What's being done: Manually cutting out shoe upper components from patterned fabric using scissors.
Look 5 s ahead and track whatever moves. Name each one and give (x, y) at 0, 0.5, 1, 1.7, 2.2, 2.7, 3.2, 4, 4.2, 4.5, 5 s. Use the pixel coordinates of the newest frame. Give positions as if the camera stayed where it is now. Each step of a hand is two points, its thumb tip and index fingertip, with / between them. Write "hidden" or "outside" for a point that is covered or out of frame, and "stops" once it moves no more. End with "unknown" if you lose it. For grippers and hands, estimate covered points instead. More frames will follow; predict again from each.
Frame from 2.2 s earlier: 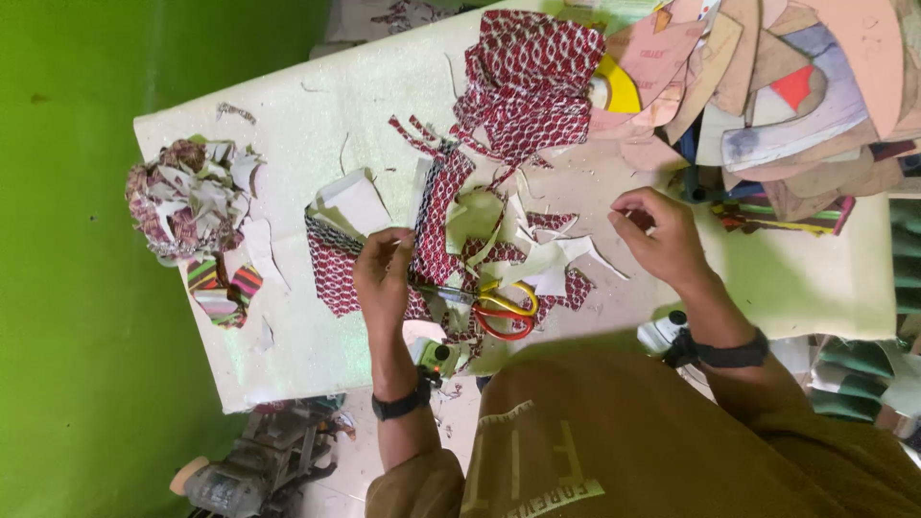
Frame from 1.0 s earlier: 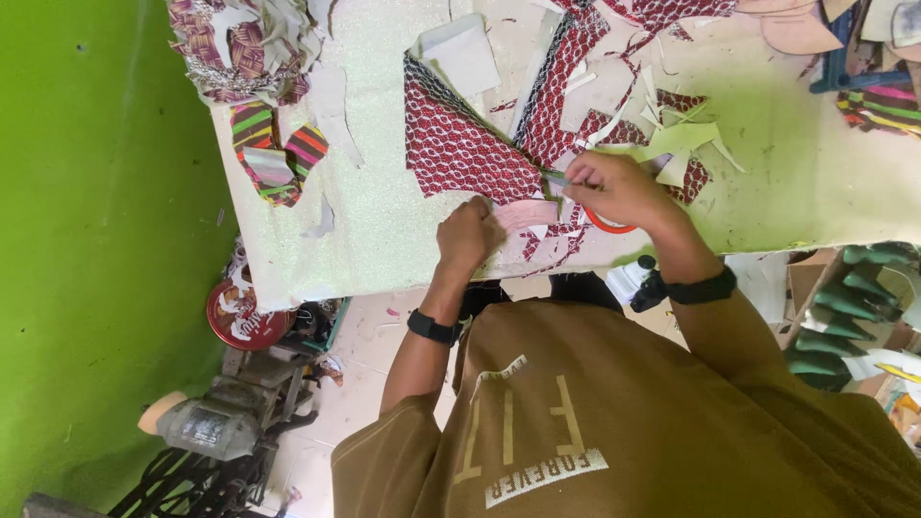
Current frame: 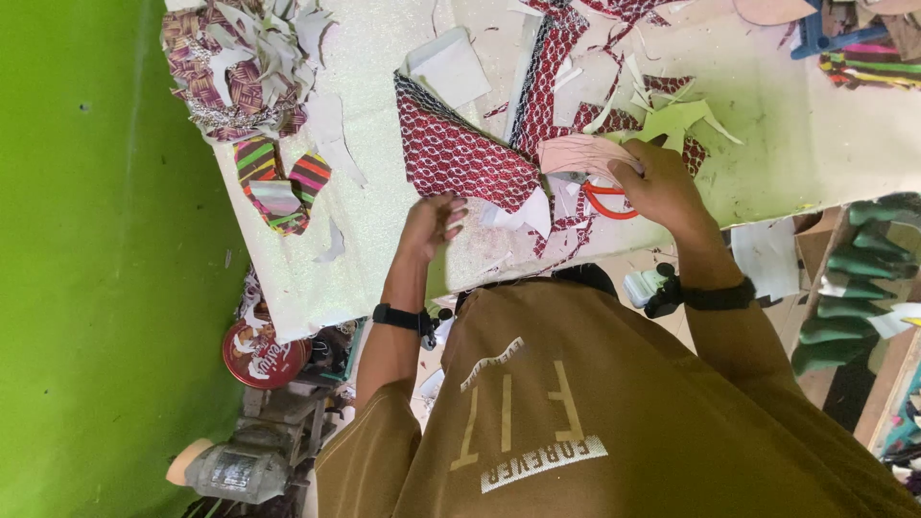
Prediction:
curved pink paper template: (589, 152) (599, 129) (632, 113) (638, 104) (641, 93) (545, 149) (499, 135) (494, 147) (492, 149) (489, 157) (486, 159)
red patterned fabric piece with dark border: (453, 151) (441, 147) (365, 82) (371, 179) (380, 175) (456, 119) (516, 74) (507, 83) (503, 83) stops
left hand: (450, 194)/(458, 195) (408, 160)/(410, 150) (284, 116)/(298, 63) (351, 218)/(344, 217) (357, 213)/(338, 186) (423, 177)/(406, 128) (456, 133)/(474, 96) (492, 143)/(453, 89) (488, 142)/(465, 96) (478, 142)/(468, 106) (460, 136)/(473, 126)
right hand: (613, 165)/(619, 162) (621, 152)/(628, 154) (665, 139)/(661, 131) (668, 127)/(667, 121) (674, 113)/(673, 111) (579, 163)/(564, 149) (546, 153)/(535, 155) (527, 163)/(533, 175) (526, 168)/(544, 187) (522, 174)/(556, 195) (517, 180)/(553, 199)

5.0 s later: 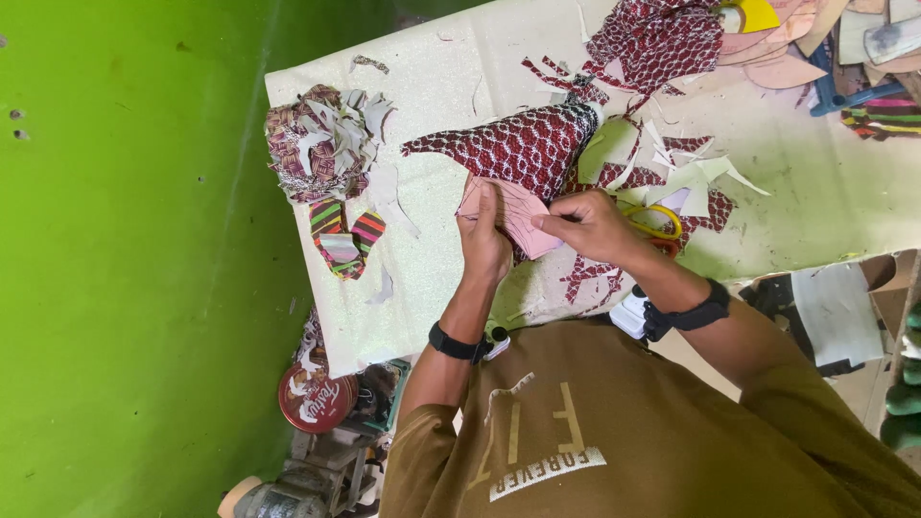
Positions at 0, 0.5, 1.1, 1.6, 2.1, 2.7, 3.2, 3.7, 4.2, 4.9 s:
curved pink paper template: (511, 210) (509, 201) (497, 188) (477, 191) (478, 192) (486, 192) (480, 202) (472, 197) (457, 190) (454, 195)
red patterned fabric piece with dark border: (521, 151) (518, 144) (513, 131) (511, 147) (511, 142) (526, 149) (535, 168) (525, 165) (517, 165) (511, 161)
scissors with red and yellow handles: (643, 226) (643, 226) (643, 226) (643, 226) (643, 226) (643, 226) (643, 226) (643, 226) (625, 240) (618, 236)
left hand: (486, 186)/(497, 179) (490, 180)/(494, 164) (471, 165)/(471, 147) (447, 178)/(442, 160) (448, 181)/(451, 167) (466, 184)/(468, 166) (512, 202)/(500, 186) (501, 193)/(490, 177) (491, 187)/(480, 170) (483, 189)/(474, 175)
right hand: (535, 222)/(568, 238) (537, 216)/(559, 231) (543, 280)/(538, 282) (576, 211)/(529, 192) (531, 210)/(527, 185) (537, 209)/(538, 181) (532, 220)/(531, 196) (560, 221)/(555, 213) (643, 263)/(639, 238) (643, 254)/(635, 229)

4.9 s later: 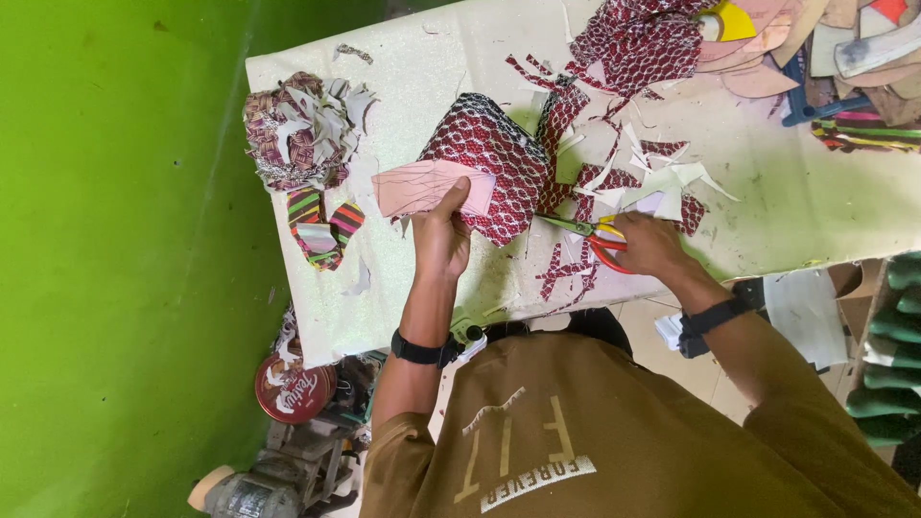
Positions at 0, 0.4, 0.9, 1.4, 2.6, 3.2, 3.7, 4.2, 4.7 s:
curved pink paper template: (432, 187) (428, 185) (428, 177) (439, 183) (458, 194) (460, 198) stops
red patterned fabric piece with dark border: (489, 155) (480, 148) (475, 132) (477, 137) (481, 147) (477, 150) stops
scissors with red and yellow handles: (597, 235) (642, 253) (586, 281) (544, 285) (536, 269) (543, 271) stops
left hand: (461, 182)/(453, 167) (457, 177)/(444, 162) (456, 165)/(452, 153) (465, 169)/(460, 158) (477, 181)/(475, 173) (483, 186)/(476, 176) stops
right hand: (623, 253)/(617, 229) (643, 280)/(639, 261) (617, 319)/(575, 287) (557, 323)/(525, 296) (535, 310)/(521, 280) (534, 289)/(530, 281) (536, 292)/(533, 284) (550, 300)/(526, 294) (544, 298)/(531, 290)

